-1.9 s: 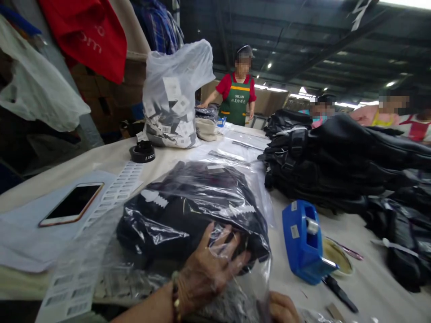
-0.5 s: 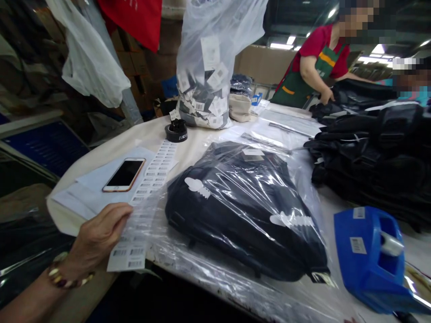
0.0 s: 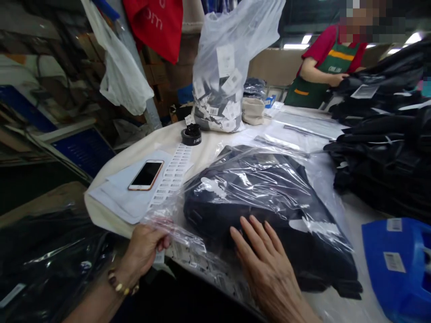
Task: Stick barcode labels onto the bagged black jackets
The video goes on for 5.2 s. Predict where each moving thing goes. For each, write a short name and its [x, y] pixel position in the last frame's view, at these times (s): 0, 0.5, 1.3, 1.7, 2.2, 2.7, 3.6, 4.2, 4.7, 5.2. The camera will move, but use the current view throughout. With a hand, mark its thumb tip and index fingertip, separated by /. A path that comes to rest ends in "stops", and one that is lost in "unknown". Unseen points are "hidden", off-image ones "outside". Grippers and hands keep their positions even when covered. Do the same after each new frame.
black jacket in clear plastic bag: [264, 215] [262, 211] [256, 210] [254, 207] [257, 206] [249, 203] [242, 202] [239, 198] [239, 200] [245, 204]
left hand: [170, 228]/[168, 225] [160, 243]/[150, 230] [199, 252]/[209, 246] [200, 246]/[204, 249] [225, 232]/[224, 231] [261, 254]/[282, 258] [260, 254]/[286, 259] [261, 260]/[290, 262] [259, 261]/[290, 260] [262, 280]/[279, 256]
right hand: [250, 252]/[236, 233] [244, 253]/[238, 230] [315, 317]/[290, 295] [313, 295]/[300, 283] [320, 270]/[312, 280] [365, 304]/[336, 282] outside outside outside [338, 295]/[334, 311]

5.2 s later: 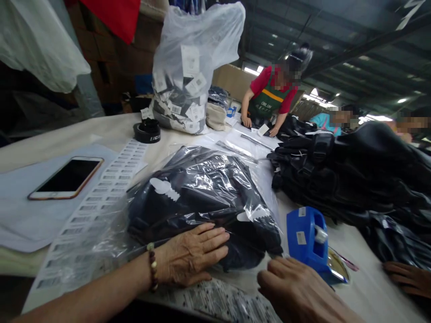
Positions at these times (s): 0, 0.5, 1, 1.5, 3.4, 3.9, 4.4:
black jacket in clear plastic bag: [202, 206] [198, 204] [213, 209] [215, 212] hidden hidden [203, 210]
left hand: [212, 280]/[228, 252] [211, 280]/[226, 251] [210, 274]/[221, 254] [129, 256]/[137, 255] unknown
right hand: [267, 273]/[264, 288] [246, 228]/[244, 227] [232, 275]/[222, 256] [229, 272]/[224, 253] [346, 306]/[339, 303] unknown

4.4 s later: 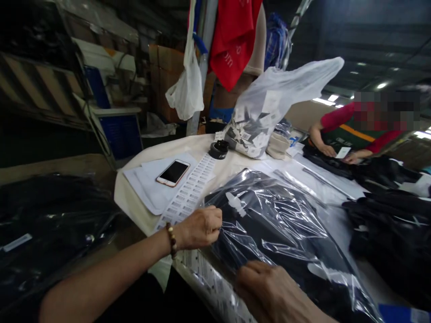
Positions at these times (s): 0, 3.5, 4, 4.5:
black jacket in clear plastic bag: [279, 240] [368, 202] [321, 259] [295, 250]
right hand: [236, 273]/[239, 287] [358, 201]/[326, 183] unknown

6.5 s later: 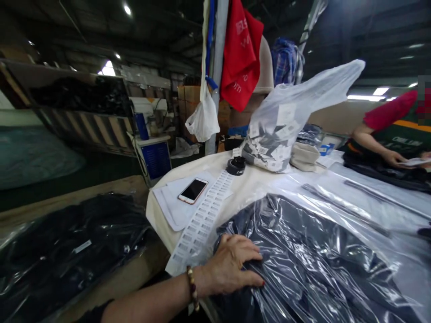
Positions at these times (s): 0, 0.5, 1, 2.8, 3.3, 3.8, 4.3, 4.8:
long sheet of barcode labels: [202, 220] [202, 220] [193, 215] [194, 210] [195, 218] stops
small white barcode label: hidden hidden hidden [194, 239] [190, 260] [216, 275] [270, 214] [329, 241]
left hand: [267, 295]/[268, 263] [178, 234]/[172, 237] [167, 268]/[173, 261] [175, 246]/[185, 244] [162, 243]/[166, 239] [221, 259]/[213, 272] [272, 210]/[262, 217] [331, 238]/[324, 238]

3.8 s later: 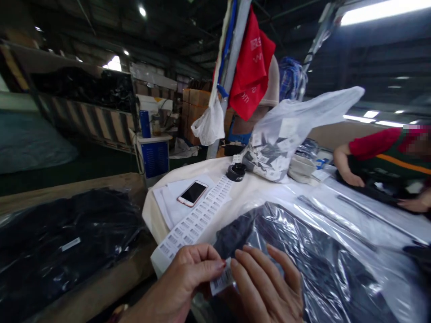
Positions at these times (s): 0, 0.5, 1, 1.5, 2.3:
small white barcode label: [222, 278] [273, 221] [322, 251] [310, 248] [305, 252]
left hand: [228, 262]/[217, 276] [276, 218]/[264, 224] [324, 249]/[318, 248] [310, 247]/[305, 247] [308, 251]/[302, 250]
right hand: [234, 279]/[229, 268] [293, 274]/[280, 245] [286, 287]/[275, 251] stops

